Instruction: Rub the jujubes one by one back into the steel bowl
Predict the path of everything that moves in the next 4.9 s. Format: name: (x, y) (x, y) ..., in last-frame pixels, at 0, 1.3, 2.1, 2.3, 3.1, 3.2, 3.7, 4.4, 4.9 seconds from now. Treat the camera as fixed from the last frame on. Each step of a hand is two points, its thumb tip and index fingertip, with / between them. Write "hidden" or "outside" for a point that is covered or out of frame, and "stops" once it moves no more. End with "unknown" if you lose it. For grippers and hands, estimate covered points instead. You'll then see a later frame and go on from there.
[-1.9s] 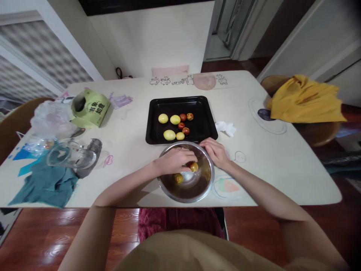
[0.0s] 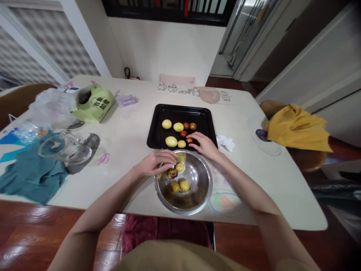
red and yellow jujube: (190, 140) (186, 170) (188, 174) stops
mottled brown jujube: (193, 126) (193, 126) (193, 126) (192, 127) (193, 135) (192, 137) (180, 172) stops
right hand: (189, 144)/(185, 139) (188, 175)/(184, 171) (196, 131)/(192, 120) (195, 132)/(190, 125) (192, 139)/(189, 133) (190, 141)/(187, 135) (180, 176)/(175, 175) (182, 173)/(176, 176) (193, 140)/(187, 140)

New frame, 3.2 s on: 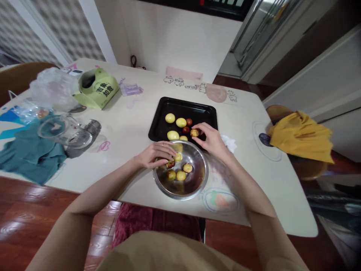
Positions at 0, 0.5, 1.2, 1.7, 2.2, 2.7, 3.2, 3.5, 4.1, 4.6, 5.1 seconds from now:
mottled brown jujube: (195, 133) (179, 167) stops
small yellow jujube: (183, 139) (183, 139) (183, 139) (183, 139) (184, 139) (190, 140) (192, 141) (195, 139) (187, 160) stops
right hand: (193, 137)/(190, 131) (179, 171)/(174, 169) (181, 168)/(174, 171) (196, 136)/(190, 135) (190, 142)/(181, 138) (191, 143)/(185, 138) (192, 143)/(185, 140) (193, 141)/(189, 138) (188, 160)/(182, 162) (185, 158)/(183, 156) (192, 137)/(184, 128)

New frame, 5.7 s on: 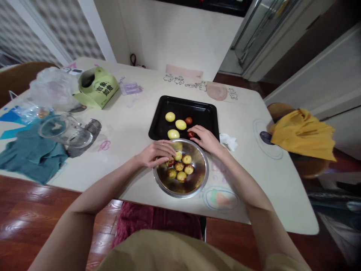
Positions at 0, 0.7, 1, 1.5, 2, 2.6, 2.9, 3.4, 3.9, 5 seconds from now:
red jujube: (191, 135) (192, 155) (193, 159) stops
red jujube: (189, 120) (189, 120) (189, 120) (189, 120) (189, 120) (189, 120) (190, 124) (193, 131) (192, 174) (190, 175)
right hand: (190, 137)/(185, 133) (192, 158)/(189, 158) (194, 159)/(190, 161) (190, 156)/(186, 160) (186, 153)/(182, 151) (191, 123)/(186, 114) (189, 128)/(186, 123) (193, 134)/(188, 128) (192, 176)/(189, 179) (192, 169)/(190, 173)

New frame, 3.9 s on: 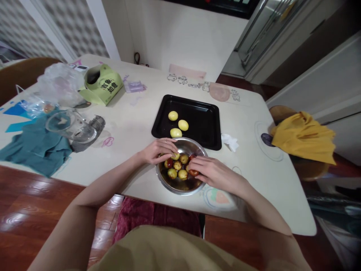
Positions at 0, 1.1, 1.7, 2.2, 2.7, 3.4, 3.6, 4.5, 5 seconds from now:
yellow lemon: (176, 133) (176, 133) (176, 133) (177, 132) (172, 129) (180, 154) stops
left hand: (171, 157)/(178, 159) (171, 157)/(176, 159) (167, 137)/(176, 132) (176, 137)/(182, 131) (174, 132)/(176, 124) (180, 163)/(187, 152) (180, 165)/(187, 154) (185, 127)/(191, 119) (183, 129)/(190, 124)
right hand: (194, 174)/(190, 177) (194, 168)/(192, 171) (208, 151)/(201, 148) (206, 149)/(200, 147) (210, 147)/(204, 146) stops

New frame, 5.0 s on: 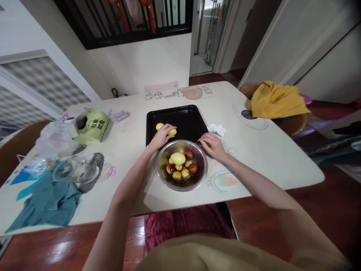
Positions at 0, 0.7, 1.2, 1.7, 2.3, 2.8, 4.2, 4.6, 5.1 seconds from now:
yellow lemon: (172, 132) (192, 166) (191, 167) stops
yellow lemon: (160, 126) (160, 126) (160, 126) (160, 126) (160, 126) (161, 128) (176, 173) (176, 173) (170, 177)
left hand: (173, 136)/(177, 129) (196, 172)/(200, 163) (191, 174)/(200, 167) (187, 176)/(200, 167) (168, 131)/(171, 122) (161, 134)/(164, 126) (179, 180)/(183, 169) (179, 184)/(184, 166) (165, 150)/(168, 150)

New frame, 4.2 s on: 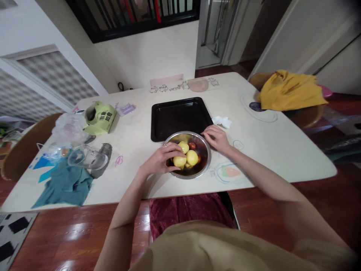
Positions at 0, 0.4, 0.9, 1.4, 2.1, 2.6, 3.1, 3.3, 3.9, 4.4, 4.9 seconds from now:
steel bowl: (187, 155) (187, 155) (186, 154) (186, 154) (186, 155) (186, 155) (187, 155) (186, 155) (185, 153) (183, 125) (182, 116)
yellow lemon: (183, 148) (183, 148) (183, 148) (183, 148) (183, 148) (183, 148) (183, 148) (183, 148) (184, 146) (181, 119) (177, 113)
yellow lemon: (192, 157) (192, 157) (192, 157) (192, 157) (192, 157) (192, 157) (192, 157) (192, 157) (193, 155) (189, 126) (184, 116)
yellow lemon: (179, 160) (180, 160) (174, 163) (174, 163) (174, 163) (174, 163) (175, 162) (174, 164) (174, 160) (171, 132) (172, 125)
left hand: (182, 169)/(187, 159) (182, 173)/(188, 156) (169, 140)/(173, 140) (170, 140)/(173, 142) (177, 153)/(180, 142) (175, 170)/(181, 141) (180, 166)/(183, 143) (179, 167)/(182, 143) (176, 164)/(179, 140) (167, 141)/(164, 124) (171, 142)/(170, 129)
right hand: (204, 134)/(201, 137) (204, 134)/(200, 137) (206, 134)/(200, 136) (206, 137)/(199, 138) (205, 138)/(198, 139) (205, 138)/(198, 139) (206, 148)/(204, 145) (202, 158)/(203, 156) (202, 158)/(204, 158) (199, 129)/(200, 128) (193, 115)/(192, 114)

